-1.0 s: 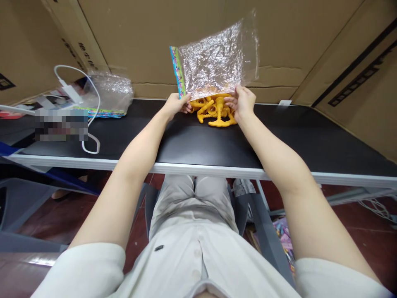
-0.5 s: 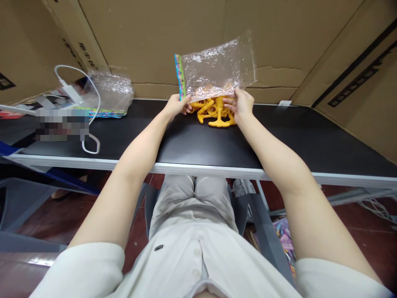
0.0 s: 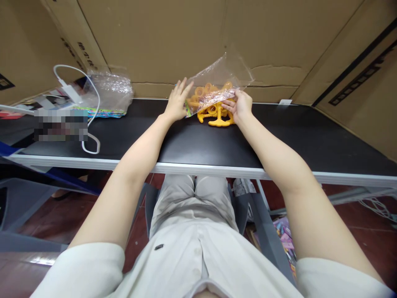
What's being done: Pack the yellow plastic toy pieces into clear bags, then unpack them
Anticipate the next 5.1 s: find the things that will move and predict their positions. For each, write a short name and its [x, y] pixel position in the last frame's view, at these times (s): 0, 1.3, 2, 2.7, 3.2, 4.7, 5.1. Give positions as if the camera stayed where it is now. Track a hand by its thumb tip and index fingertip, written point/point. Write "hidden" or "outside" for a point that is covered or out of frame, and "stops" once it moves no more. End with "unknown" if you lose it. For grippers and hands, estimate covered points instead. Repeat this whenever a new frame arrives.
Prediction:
clear plastic bag with colorful header: [217, 84] [144, 70] [125, 86] [112, 88] [116, 87] [111, 88] [111, 90]
left hand: [196, 108]/[193, 86] [147, 100]/[143, 82] [145, 106]/[137, 89] [126, 108]/[106, 95] [135, 113]/[126, 90] [147, 112]/[131, 101] [154, 98]/[157, 86]
right hand: [234, 82]/[232, 91] [208, 114]/[202, 99] [205, 117]/[198, 104] [207, 116]/[199, 105] [208, 116]/[199, 105] [208, 116]/[199, 105] [207, 112]/[200, 103]

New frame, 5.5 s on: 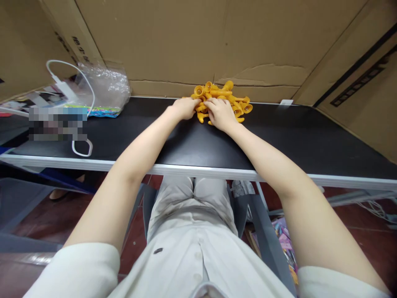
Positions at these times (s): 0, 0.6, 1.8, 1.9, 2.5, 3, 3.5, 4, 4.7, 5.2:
yellow T-handle corkscrew: [195, 103] [174, 79] [198, 91] [198, 92] [198, 94] stops
yellow plastic sleeve: hidden [188, 77] [212, 95] [213, 96] [215, 98] stops
left hand: [195, 113]/[200, 106] [183, 82]/[180, 77] [196, 100]/[202, 87] [195, 101]/[202, 88] [197, 103]/[204, 89] [197, 103]/[206, 89] [196, 104]/[204, 90] [196, 104]/[205, 89] [195, 102]/[203, 91] [193, 102]/[199, 92]
right hand: [210, 111]/[201, 105] [209, 103]/[207, 88] [215, 100]/[210, 91] [215, 100]/[210, 94] [212, 103]/[209, 95] [211, 101]/[209, 95] [211, 102]/[211, 96] stops

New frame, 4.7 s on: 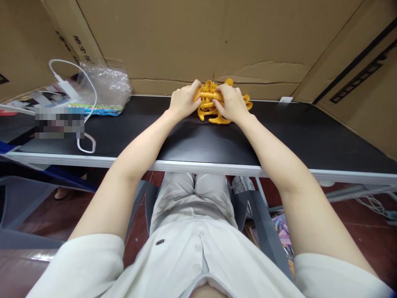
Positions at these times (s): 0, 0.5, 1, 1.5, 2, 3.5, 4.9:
yellow T-handle corkscrew: [198, 93] [197, 94] [197, 94] [184, 92] [146, 97] hidden [142, 96]
yellow plastic sleeve: [215, 96] [215, 97] [215, 98] [217, 98] [217, 98] [219, 98] [265, 102]
left hand: [196, 100]/[203, 89] [194, 100]/[199, 90] [193, 100]/[199, 93] [182, 99]/[185, 89] [157, 103]/[154, 98] unknown
right hand: [212, 100]/[211, 92] [213, 102]/[211, 95] [213, 103]/[210, 96] [213, 101]/[212, 96] [211, 101]/[211, 96] [213, 100]/[211, 96] [264, 109]/[264, 106]

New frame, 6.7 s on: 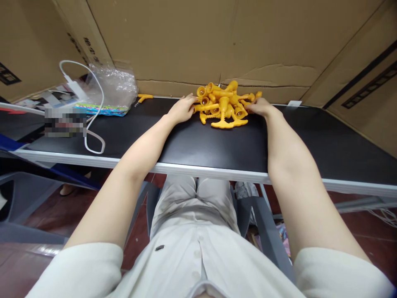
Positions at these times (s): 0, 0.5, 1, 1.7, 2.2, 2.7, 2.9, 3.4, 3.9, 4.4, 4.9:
yellow T-handle corkscrew: hidden hidden [241, 85] [200, 79] [194, 94] [194, 88] [194, 86] [192, 90] [187, 104] [186, 111] [188, 111]
yellow plastic sleeve: hidden hidden hidden [216, 87] [209, 96] [210, 90] [211, 90] [210, 92] [201, 98] [201, 100] [203, 104]
left hand: [195, 110]/[202, 101] [196, 111]/[204, 101] [194, 109]/[200, 101] [197, 96]/[199, 78] [193, 98]/[196, 82] [195, 92]/[196, 70] [190, 90]/[193, 65] [194, 95]/[195, 76] [190, 109]/[193, 107] [190, 115]/[190, 120] [191, 116]/[191, 121]
right hand: [246, 109]/[248, 109] [241, 108]/[245, 110] [241, 96]/[245, 95] [213, 91]/[212, 86] [206, 100]/[204, 95] [208, 93]/[205, 88] [206, 94]/[203, 88] [204, 95]/[204, 94] [204, 94]/[202, 98] [204, 94]/[198, 100] [204, 105]/[200, 100]

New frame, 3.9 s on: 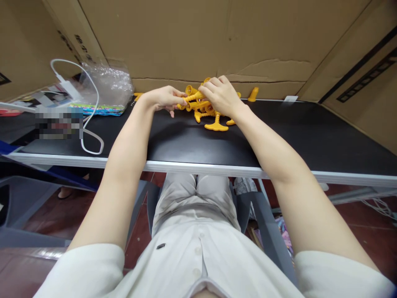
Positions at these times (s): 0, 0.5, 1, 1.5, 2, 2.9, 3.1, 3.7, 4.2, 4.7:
yellow T-handle corkscrew: [184, 101] [182, 108] [184, 108] [186, 108] [188, 109] [158, 89] [161, 88] [164, 92] [166, 94] [157, 95]
yellow plastic sleeve: [198, 95] [197, 97] [199, 101] [201, 96] [229, 77] [264, 99] [263, 97] [261, 95] [257, 93] [257, 93]
left hand: [187, 106]/[190, 104] [187, 112]/[187, 118] [187, 113]/[188, 118] [190, 110]/[190, 116] [192, 108]/[193, 115] [172, 92]/[165, 86] [170, 89]/[166, 88] [172, 100]/[169, 92] [170, 110]/[174, 105] [171, 106]/[165, 104]
right hand: [201, 91]/[198, 95] [200, 90]/[194, 97] [201, 102]/[196, 97] [203, 88]/[198, 97] [231, 76]/[223, 73] [263, 103]/[261, 101] [260, 105]/[256, 104] [254, 105]/[255, 104] [251, 104]/[253, 101] [251, 106]/[251, 103]

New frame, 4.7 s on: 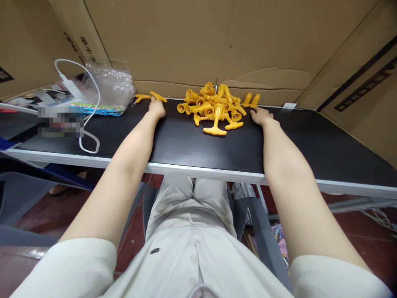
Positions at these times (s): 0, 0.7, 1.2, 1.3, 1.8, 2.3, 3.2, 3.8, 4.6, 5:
yellow T-handle corkscrew: [158, 98] [144, 97] stops
yellow corkscrew with sleeve: hidden hidden hidden hidden [196, 96] [214, 86] [206, 93] [204, 95] stops
left hand: [171, 109]/[165, 107] [153, 112]/[145, 101] [166, 91]/[163, 93] [173, 86]/[174, 86] [191, 101]/[194, 96] [202, 102]/[209, 76] [199, 102]/[200, 81] [196, 102]/[199, 84] [196, 103]/[199, 97] [196, 106]/[197, 105]
right hand: [250, 111]/[251, 109] [251, 112]/[251, 111] [238, 107]/[237, 105] [235, 106]/[235, 104] [232, 94]/[231, 106] [224, 98]/[219, 88] [214, 99]/[209, 93] [212, 102]/[207, 95] [212, 97]/[204, 90] [220, 94]/[208, 91]

